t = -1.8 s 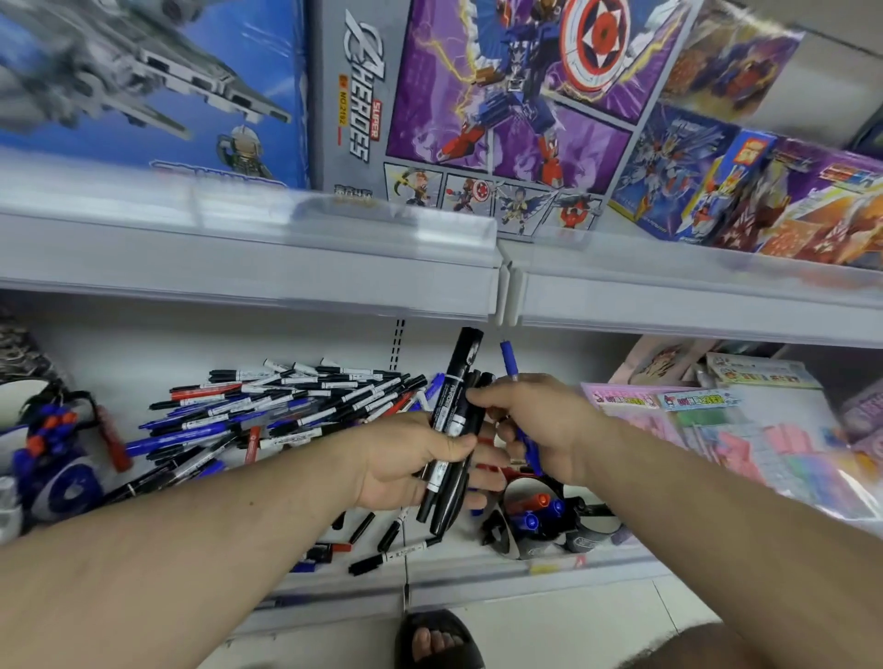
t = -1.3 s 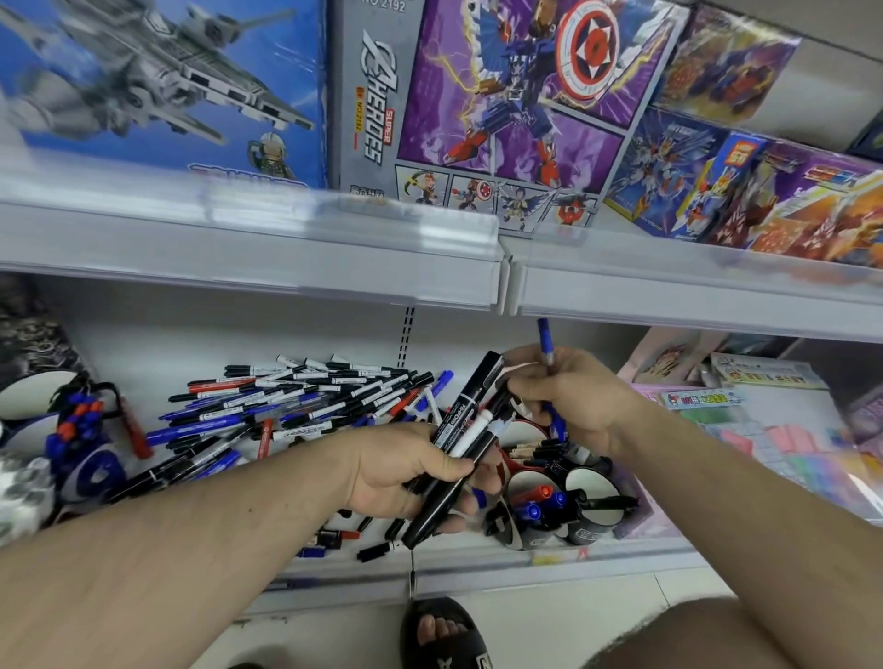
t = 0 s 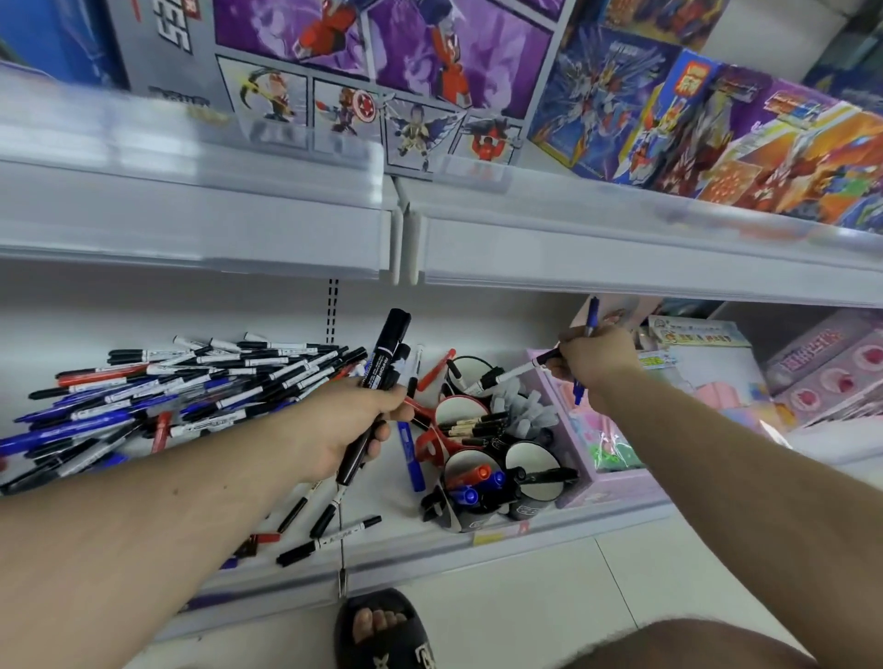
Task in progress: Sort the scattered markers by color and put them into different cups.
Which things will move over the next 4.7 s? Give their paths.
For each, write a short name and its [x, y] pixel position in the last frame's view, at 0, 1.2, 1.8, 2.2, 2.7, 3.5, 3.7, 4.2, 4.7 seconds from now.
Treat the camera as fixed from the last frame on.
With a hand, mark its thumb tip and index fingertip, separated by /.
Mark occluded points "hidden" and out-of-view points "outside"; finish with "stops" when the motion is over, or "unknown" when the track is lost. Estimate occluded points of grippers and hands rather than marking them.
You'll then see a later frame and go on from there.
slim blue pen: [586, 349] [513, 382] [621, 363] [530, 417] [465, 446] [329, 363] [211, 381] [30, 430] [1, 448]
thick black double-ended marker: [382, 361] [408, 378] [510, 368] hidden hidden hidden hidden hidden hidden
glossy black marker: [364, 430] [415, 443] [379, 456] [386, 449] [343, 454] [225, 421] [89, 431] outside outside
left hand: [407, 394]/[410, 404] [431, 445]/[448, 423] [416, 450]/[426, 440] [401, 425]/[421, 442] [349, 443]/[369, 431] [188, 427]/[210, 432] outside outside outside
right hand: [571, 349]/[561, 341] [476, 375]/[460, 376] [574, 350]/[568, 350] [518, 415]/[503, 400] [460, 451]/[466, 447] [282, 358]/[277, 359] [155, 395]/[148, 392] outside outside

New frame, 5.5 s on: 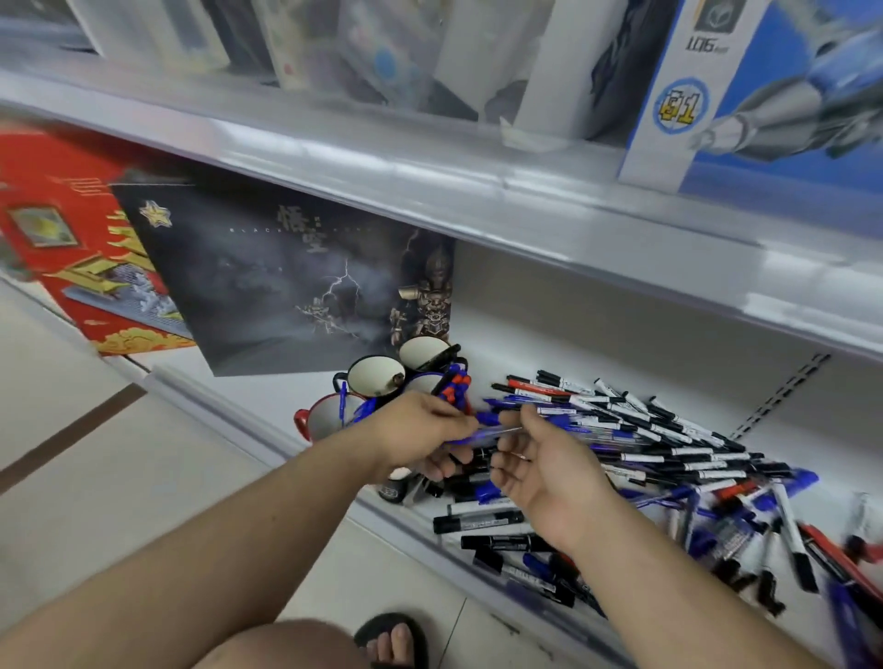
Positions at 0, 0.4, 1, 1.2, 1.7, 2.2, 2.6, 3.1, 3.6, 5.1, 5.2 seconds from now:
slim blue pen: [486, 436] [329, 399] [358, 418] [364, 412] hidden hidden hidden hidden hidden hidden hidden
thick blue marker: [848, 624] [848, 624] [848, 624] [848, 624] [848, 624] [848, 624] [848, 624] [739, 567] [777, 601] stops
thick black double-ended marker: [852, 580] [852, 580] [852, 580] [852, 580] [852, 580] [852, 580] [852, 580] [843, 574] [834, 569] [734, 655] [734, 655]
bunch of assorted markers: hidden hidden hidden hidden [753, 550] [753, 550] [753, 550] [728, 547] [717, 531] [705, 579] [708, 582]
red marker with clip cap: hidden hidden hidden hidden [865, 574] [865, 574] [865, 574] hidden hidden outside outside
left hand: [477, 420]/[476, 437] [308, 410]/[315, 407] [332, 422]/[343, 403] [354, 421]/[351, 393] [530, 460]/[553, 430] [589, 579]/[575, 503] [588, 607]/[557, 497] [688, 567]/[650, 466] [661, 547]/[646, 466] [672, 607]/[660, 534] [675, 608]/[665, 540]
right hand: [517, 407]/[490, 421] [503, 459]/[490, 469] [570, 490]/[556, 500] [592, 505]/[578, 516] [654, 545]/[651, 555] [763, 621]/[835, 623] [732, 578]/[803, 591] [772, 506]/[798, 501] [811, 557]/[832, 567] [759, 584]/[769, 629] [758, 588]/[769, 647]

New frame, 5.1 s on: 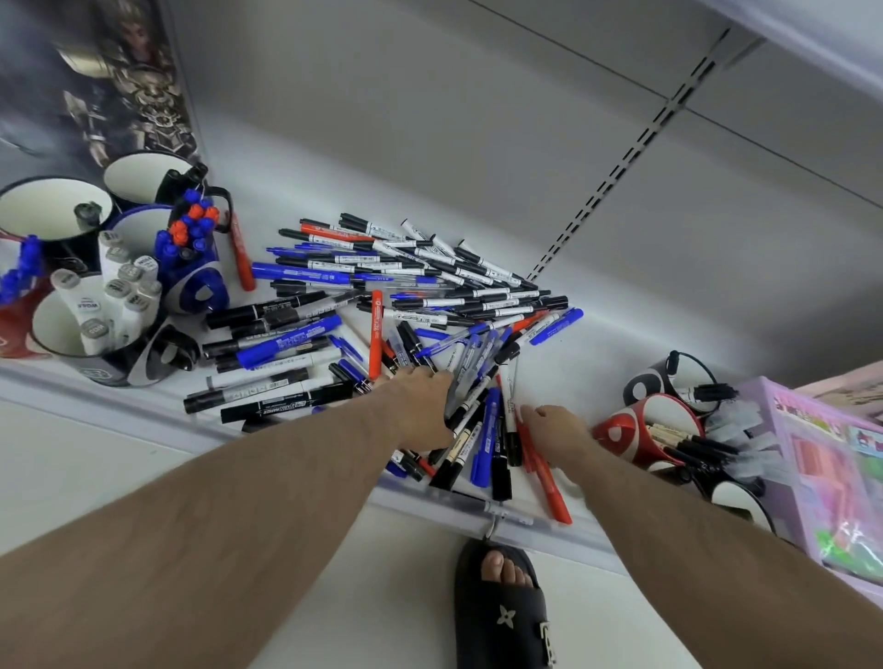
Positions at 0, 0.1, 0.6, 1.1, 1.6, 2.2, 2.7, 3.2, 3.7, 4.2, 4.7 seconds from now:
thick blue marker: [486, 437] [486, 437] [473, 426] [480, 404] [503, 383] [874, 373] [705, 361] [702, 299] hidden hidden [833, 430]
thick black double-ended marker: [501, 458] [501, 458] [496, 447] [491, 436] [507, 421] [582, 373] [537, 361] [580, 337] [569, 449] [593, 502] [543, 428]
thick white marker with black cap: hidden hidden hidden hidden hidden hidden hidden hidden [546, 314] [540, 355] [489, 309]
thick red marker: hidden hidden hidden hidden hidden [590, 228] [592, 233] [650, 217] [524, 322] [509, 342] [463, 304]
bunch of assorted markers: [469, 407] [470, 409] [466, 400] [463, 392] [470, 386] [674, 425] [643, 479] [625, 358] hidden hidden [579, 306]
red marker with clip cap: [548, 483] [548, 482] [537, 479] [525, 475] [513, 471] stops
left hand: [447, 435]/[447, 373] [449, 435]/[451, 377] [434, 435]/[436, 403] [427, 433]/[430, 394] [446, 401]/[439, 389] [553, 432]/[577, 355] [468, 400]/[509, 405] [399, 382]/[435, 385] [577, 220]/[535, 322] [594, 320]/[562, 361] [527, 288]/[511, 290]
right hand: [527, 400]/[529, 433] [524, 403]/[526, 446] [434, 420]/[505, 416] [459, 395]/[495, 403] [477, 401]/[483, 402] [520, 341]/[524, 340] [488, 316]/[501, 316] [542, 284]/[546, 286] [497, 423]/[495, 413] [569, 420]/[465, 428] [547, 385]/[488, 405]

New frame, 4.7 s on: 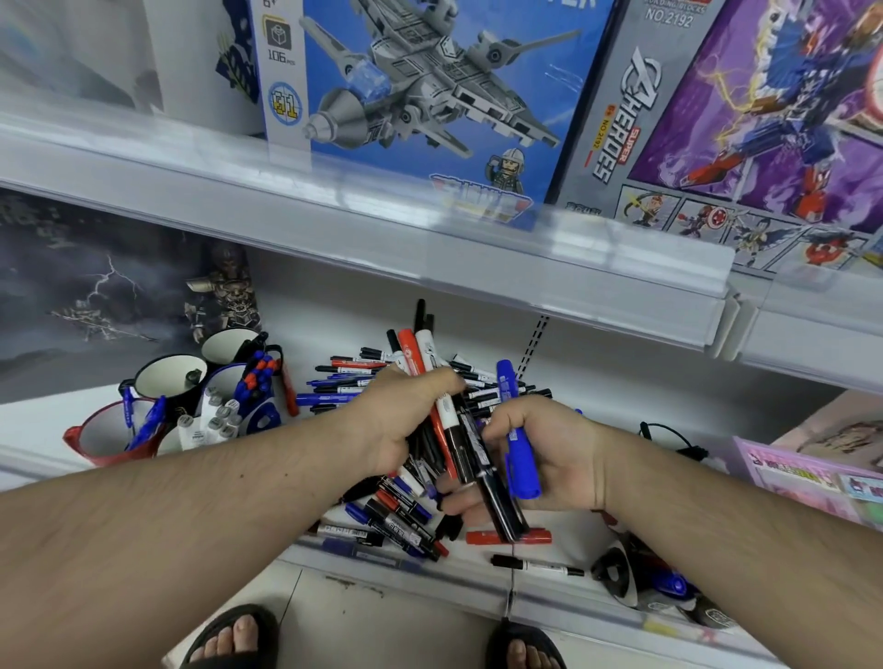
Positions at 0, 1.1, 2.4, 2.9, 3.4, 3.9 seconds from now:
thick blue marker: [516, 429] [562, 440] [717, 530] [664, 527] [653, 536] [653, 537]
thick black double-ended marker: [491, 480] [523, 451] hidden hidden hidden hidden
thick white marker with black cap: [446, 406] [493, 439] [571, 496] [566, 490] [558, 483] [585, 434]
thick red marker: [429, 404] [475, 436] [549, 481] [545, 479] [540, 472] [561, 428]
bunch of assorted markers: [421, 397] [480, 421] [546, 473] [543, 470] [537, 463] [550, 419]
left hand: [467, 389]/[457, 392] [536, 426]/[520, 416] [597, 469]/[592, 475] [584, 463]/[583, 467] [579, 455]/[577, 461] [593, 409]/[586, 398]
right hand: [478, 446]/[448, 465] [551, 441]/[534, 439] [758, 527]/[752, 522] [692, 549]/[669, 523] [675, 536]/[664, 522] [589, 439]/[578, 447]

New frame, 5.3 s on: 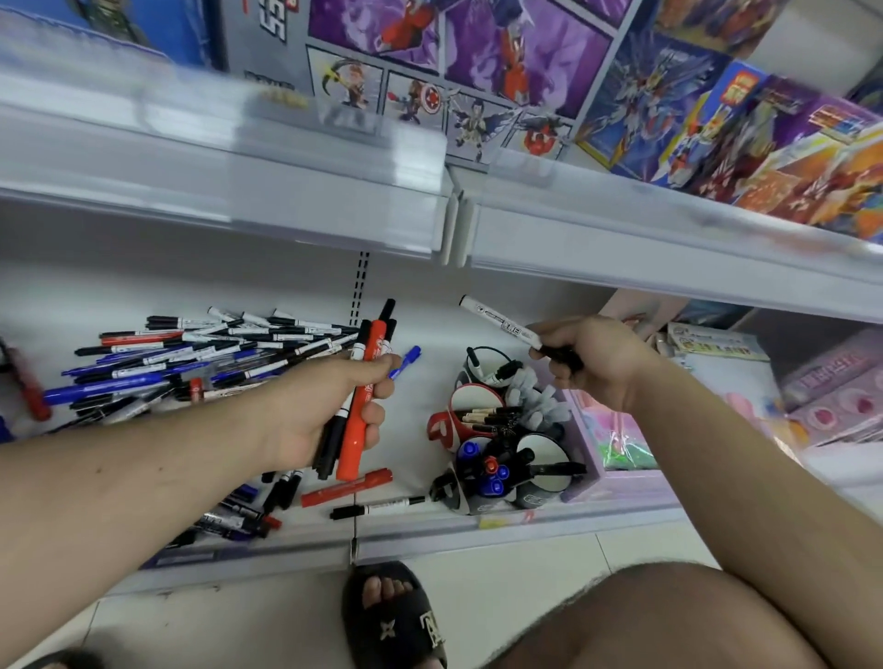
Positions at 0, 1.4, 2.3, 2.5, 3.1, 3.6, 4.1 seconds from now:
thick white marker with black cap: [519, 332] [532, 379] [644, 471] [667, 489] [446, 382] [149, 387] outside
thick red marker: [362, 400] [378, 430] [405, 424] [399, 420] [211, 438] outside outside
bunch of assorted markers: [355, 390] [399, 401] [419, 398] [415, 393] [230, 401] outside outside
glossy black marker: [555, 469] [555, 469] [567, 446] [587, 400] [347, 316] [23, 306] outside
left hand: [400, 367]/[393, 372] [421, 412]/[443, 397] [441, 407]/[458, 393] [438, 406]/[457, 391] [255, 407]/[277, 397] outside outside
right hand: [544, 344]/[524, 339] [534, 325]/[509, 319] [591, 442]/[581, 439] [619, 396]/[606, 388] [397, 317]/[387, 303] [101, 292]/[92, 293] outside

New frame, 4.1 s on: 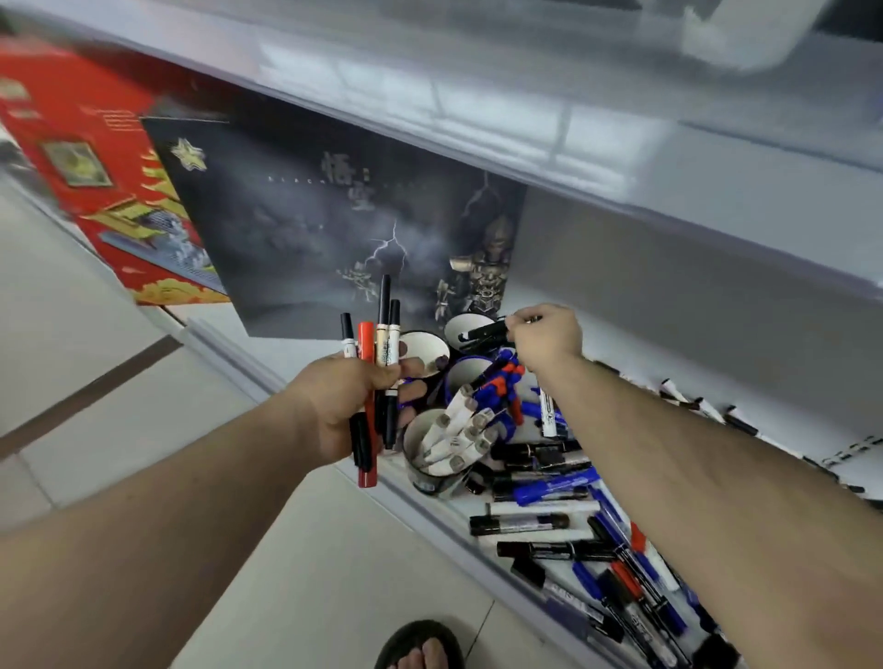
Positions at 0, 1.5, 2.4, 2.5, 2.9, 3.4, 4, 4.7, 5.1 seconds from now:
thick white marker with black cap: [545, 397] [793, 540] hidden hidden outside outside outside outside hidden
thick red marker: [367, 404] [615, 493] outside outside outside outside outside outside outside
bunch of assorted markers: [377, 370] [649, 455] outside outside outside outside outside outside outside
glossy black marker: [494, 330] [543, 376] hidden hidden hidden hidden hidden hidden hidden
left hand: [398, 379]/[418, 368] [676, 484]/[723, 501] outside outside outside outside outside outside outside
right hand: [508, 315]/[510, 321] [869, 477]/[869, 438] unknown

